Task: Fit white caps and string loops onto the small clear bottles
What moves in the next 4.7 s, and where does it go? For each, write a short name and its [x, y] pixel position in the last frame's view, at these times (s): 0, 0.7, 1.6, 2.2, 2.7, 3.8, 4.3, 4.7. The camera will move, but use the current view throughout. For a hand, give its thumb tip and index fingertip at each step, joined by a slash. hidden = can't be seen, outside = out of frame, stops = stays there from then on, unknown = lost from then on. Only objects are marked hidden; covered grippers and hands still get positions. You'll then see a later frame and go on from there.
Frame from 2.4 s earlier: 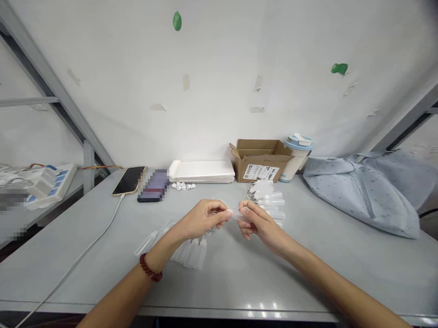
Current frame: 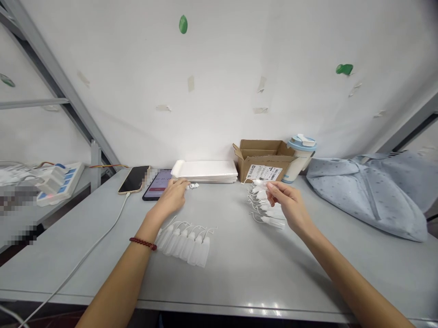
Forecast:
small clear bottle: [267, 185] [275, 182] [269, 175] hidden hidden hidden hidden hidden
small clear bottle: [204, 252] [204, 252] [204, 252] [203, 253] [208, 249] [228, 223] [237, 215] [237, 214]
white cap: [258, 182] [265, 179] [262, 172] hidden hidden hidden hidden hidden
white cap: hidden [192, 199] [196, 202] [199, 200] [204, 200] [223, 216] [228, 213] [227, 212]
left hand: [181, 192]/[191, 186] [189, 199]/[196, 199] [194, 202]/[197, 204] [198, 199]/[200, 202] [206, 201]/[207, 204] [226, 214]/[227, 217] [228, 213]/[229, 216] [230, 215]/[229, 212]
right hand: [268, 184]/[270, 196] [274, 180]/[272, 186] [271, 176]/[263, 174] [208, 266]/[199, 255] [212, 261]/[209, 255] [236, 236]/[226, 234] [240, 212]/[238, 213] [239, 208]/[239, 213]

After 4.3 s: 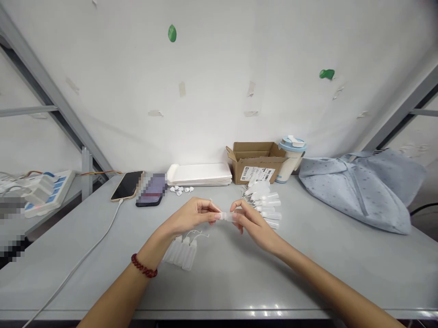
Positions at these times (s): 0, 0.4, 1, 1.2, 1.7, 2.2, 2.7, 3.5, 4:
small clear bottle: [231, 217] [231, 217] [230, 216] [231, 215] [232, 215] [232, 215] [233, 214] [233, 216] [240, 209]
white cap: [222, 216] [221, 215] [221, 215] [222, 213] [223, 214] [224, 215] [224, 213] [225, 216] [232, 205]
left hand: [222, 216]/[223, 218] [224, 218]/[223, 215] [226, 211]/[221, 227] [226, 216]/[227, 219] [227, 215]/[225, 223] [228, 211]/[221, 227] [228, 216]/[228, 222] [228, 217]/[230, 224] [215, 208]/[218, 204]
right hand: [234, 214]/[232, 215] [232, 210]/[233, 215] [233, 209]/[233, 214] [234, 207]/[234, 214] [235, 205]/[236, 213] [231, 212]/[231, 214] [230, 214]/[232, 215] [233, 209]/[236, 215] [238, 201]/[242, 208]

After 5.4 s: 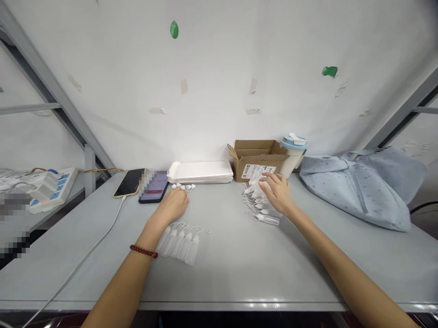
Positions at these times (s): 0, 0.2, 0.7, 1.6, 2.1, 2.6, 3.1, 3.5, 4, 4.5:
small clear bottle: [193, 251] [193, 251] [193, 251] [213, 237] [224, 214] [229, 214] [232, 210] stops
white cap: hidden hidden [195, 203] [212, 202] [219, 203] [221, 208] [224, 209] stops
left hand: [187, 198]/[186, 200] [184, 200]/[186, 202] [192, 204]/[197, 202] [215, 206]/[216, 199] [220, 205]/[219, 200] [222, 211]/[222, 205] [227, 212]/[222, 204] [228, 206]/[229, 210] [229, 212]/[231, 214] [230, 211]/[227, 224]
right hand: [260, 183]/[258, 184] [251, 190]/[249, 188] [207, 269]/[196, 247] [211, 253]/[210, 247] [230, 229]/[223, 229] [236, 223]/[228, 224] [236, 203]/[239, 209] stops

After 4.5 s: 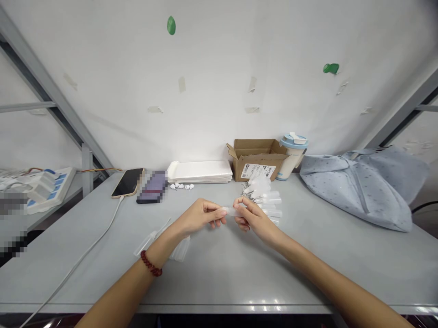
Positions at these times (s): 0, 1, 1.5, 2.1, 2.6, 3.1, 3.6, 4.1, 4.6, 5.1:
small clear bottle: [232, 211] [233, 209] [233, 208] [232, 208] [232, 207] [232, 208] [251, 190] [265, 190] hidden hidden
white cap: [224, 210] [223, 208] [224, 208] [224, 207] [224, 207] [224, 207] [241, 189] hidden hidden hidden
left hand: [228, 212]/[226, 224] [226, 204]/[224, 220] [226, 206]/[226, 218] [228, 210]/[229, 210] [226, 203]/[223, 218] [226, 208]/[225, 213] [197, 197]/[200, 192] [187, 197]/[195, 188] [191, 200]/[200, 192] [197, 199]/[204, 197]
right hand: [234, 203]/[238, 211] [234, 212]/[230, 206] [235, 210]/[230, 205] [235, 204]/[232, 212] [235, 206]/[229, 204] [236, 202]/[241, 215] [249, 191]/[247, 190] [265, 193]/[261, 190] [267, 202]/[263, 200] [225, 239]/[220, 229]

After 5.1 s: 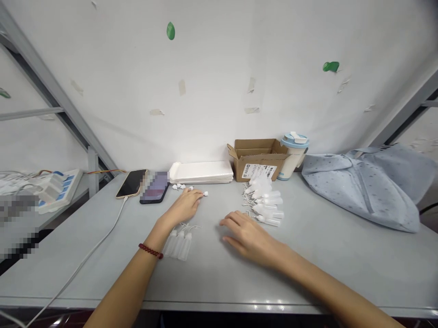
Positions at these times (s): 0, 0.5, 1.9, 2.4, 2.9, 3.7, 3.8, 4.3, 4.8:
small clear bottle: [186, 246] [186, 247] [190, 249] [191, 251] [192, 249] [218, 221] [220, 215] [225, 213] [221, 215]
white cap: [206, 193] [202, 195] [199, 202] [200, 202] [200, 202] [202, 197] [203, 198] [198, 216] [202, 202]
white string loop: hidden hidden [201, 227] [201, 227] [201, 227] [201, 227] [201, 227] [205, 226] [212, 203]
left hand: [198, 199]/[206, 197] [200, 196]/[205, 197] [198, 202]/[201, 204] [199, 202]/[201, 205] [199, 203]/[202, 205] [205, 198]/[205, 198] [206, 200]/[206, 200] [209, 223]/[201, 228] [214, 202]/[213, 209]
right hand: [226, 238]/[221, 229] [195, 298]/[182, 262] [195, 296]/[187, 257] [197, 281]/[189, 262] [195, 280]/[189, 255] [218, 233]/[213, 230] [221, 228]/[216, 226] [227, 222]/[222, 220] [224, 222]/[222, 212]

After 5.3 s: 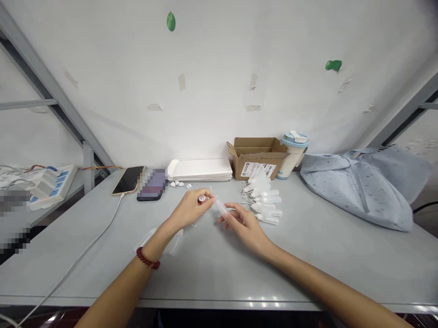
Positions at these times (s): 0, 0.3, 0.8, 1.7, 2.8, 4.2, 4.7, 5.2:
small clear bottle: [222, 210] [223, 211] [226, 211] [228, 211] [229, 206] stops
white cap: [202, 199] [204, 200] [208, 203] [207, 204] [218, 209] [220, 204] [222, 202] [222, 201]
white string loop: [214, 198] [217, 199] [221, 199] [223, 192] hidden hidden [216, 193] [218, 194]
left hand: [215, 198]/[214, 202] [218, 200]/[216, 204] [222, 203]/[223, 206] [223, 201]/[225, 208] [224, 207]/[220, 203] [223, 204]/[221, 202] [222, 201]/[223, 201] [224, 200]/[225, 207]
right hand: [224, 213]/[220, 208] [223, 215]/[222, 207] [224, 215]/[224, 204] [226, 217]/[226, 205] [230, 212]/[224, 201] [231, 212]/[226, 196] [230, 206]/[231, 200] [232, 202]/[231, 202]

